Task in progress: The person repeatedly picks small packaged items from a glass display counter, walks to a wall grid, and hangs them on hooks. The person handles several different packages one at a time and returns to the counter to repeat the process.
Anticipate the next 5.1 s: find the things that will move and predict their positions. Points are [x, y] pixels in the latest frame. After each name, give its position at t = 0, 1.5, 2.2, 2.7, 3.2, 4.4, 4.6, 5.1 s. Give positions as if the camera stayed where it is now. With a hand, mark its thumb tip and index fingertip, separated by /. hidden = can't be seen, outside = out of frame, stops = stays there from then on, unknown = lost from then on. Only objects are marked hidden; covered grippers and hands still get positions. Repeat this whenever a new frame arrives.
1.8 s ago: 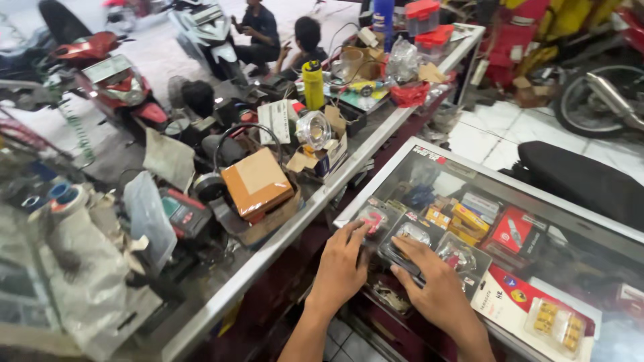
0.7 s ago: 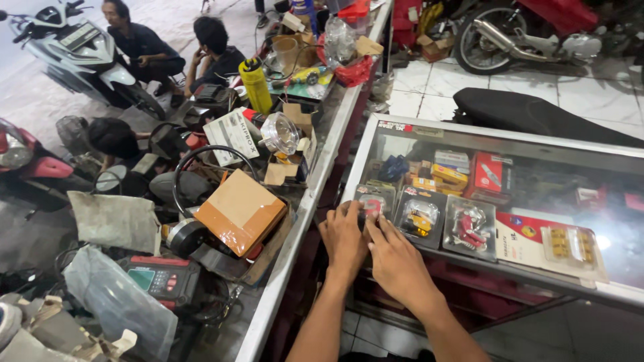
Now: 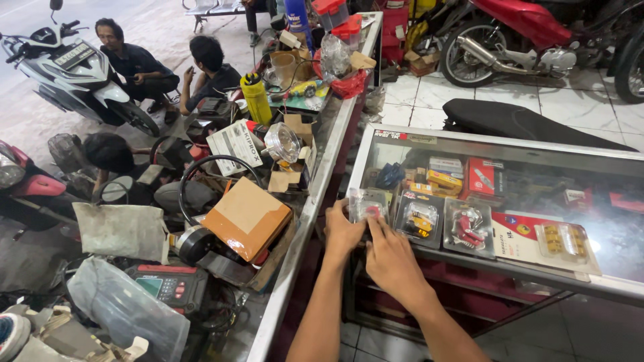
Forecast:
blister pack with red hook: [369, 209] [503, 268] outside outside outside outside outside hidden
left hand: [371, 216]/[347, 200] [510, 309]/[505, 247] outside outside outside outside outside unknown
right hand: [370, 243]/[371, 216] [503, 301]/[515, 248] outside outside outside outside outside unknown

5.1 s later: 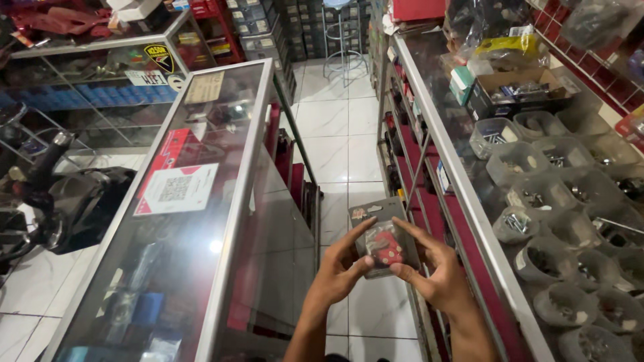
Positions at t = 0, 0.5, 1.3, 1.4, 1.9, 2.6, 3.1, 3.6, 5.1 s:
blister pack with red hook: [382, 238] [384, 182] [357, 115] [356, 114] [356, 95] [381, 59] [392, 43] [377, 21] outside
left hand: [377, 262]/[372, 220] [372, 183]/[377, 166] [346, 114]/[343, 95] [341, 108]/[338, 91] [342, 85]/[352, 83] [367, 49]/[379, 51] [380, 33]/[390, 31] [368, 10]/[375, 1] outside
right hand: [392, 268]/[397, 222] [381, 203]/[395, 164] [363, 118]/[372, 101] [371, 114]/[375, 100] [375, 95]/[371, 97] [398, 57]/[394, 62] [409, 42]/[408, 41] [395, 18]/[394, 18] outside

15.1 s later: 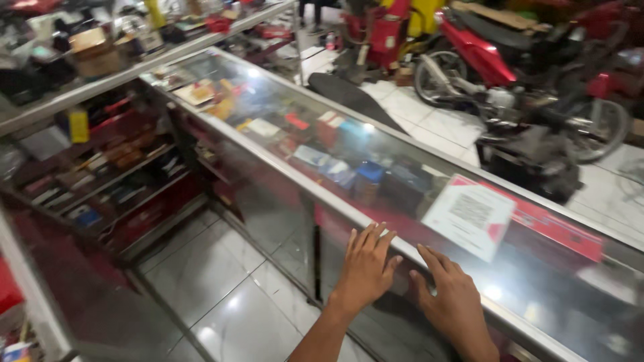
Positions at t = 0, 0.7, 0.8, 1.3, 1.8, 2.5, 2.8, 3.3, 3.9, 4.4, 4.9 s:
left hand: [397, 259]/[392, 231] [241, 230]/[229, 214] [227, 226]/[214, 211] [187, 176]/[177, 164] unknown
right hand: [413, 274]/[420, 246] [249, 227]/[245, 206] [235, 221]/[231, 201] [192, 170]/[187, 154] [177, 148]/[172, 134] [138, 124]/[139, 111] [134, 117]/[136, 105] [135, 87]/[137, 76] [141, 75]/[145, 64] [147, 79]/[151, 64] [147, 81]/[154, 69]

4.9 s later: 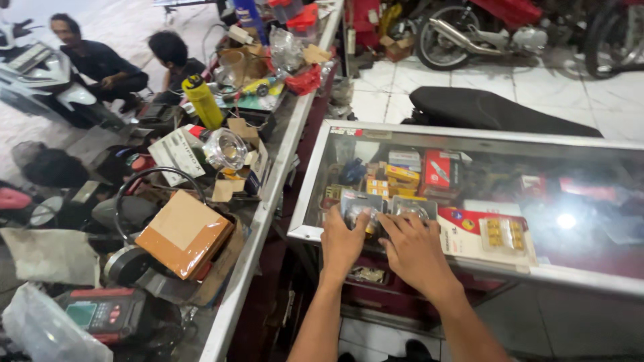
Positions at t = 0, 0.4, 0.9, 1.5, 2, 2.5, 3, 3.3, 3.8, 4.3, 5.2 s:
blister pack with yellow hook: [361, 212] [342, 223] [389, 250] [572, 295] outside outside outside outside outside outside hidden
left hand: [368, 211]/[346, 205] [346, 219]/[328, 207] [373, 248]/[375, 224] [540, 291]/[554, 253] outside outside outside outside outside outside unknown
right hand: [383, 243]/[382, 215] [370, 248]/[375, 216] [391, 283]/[423, 236] [591, 336]/outside outside outside outside outside outside unknown

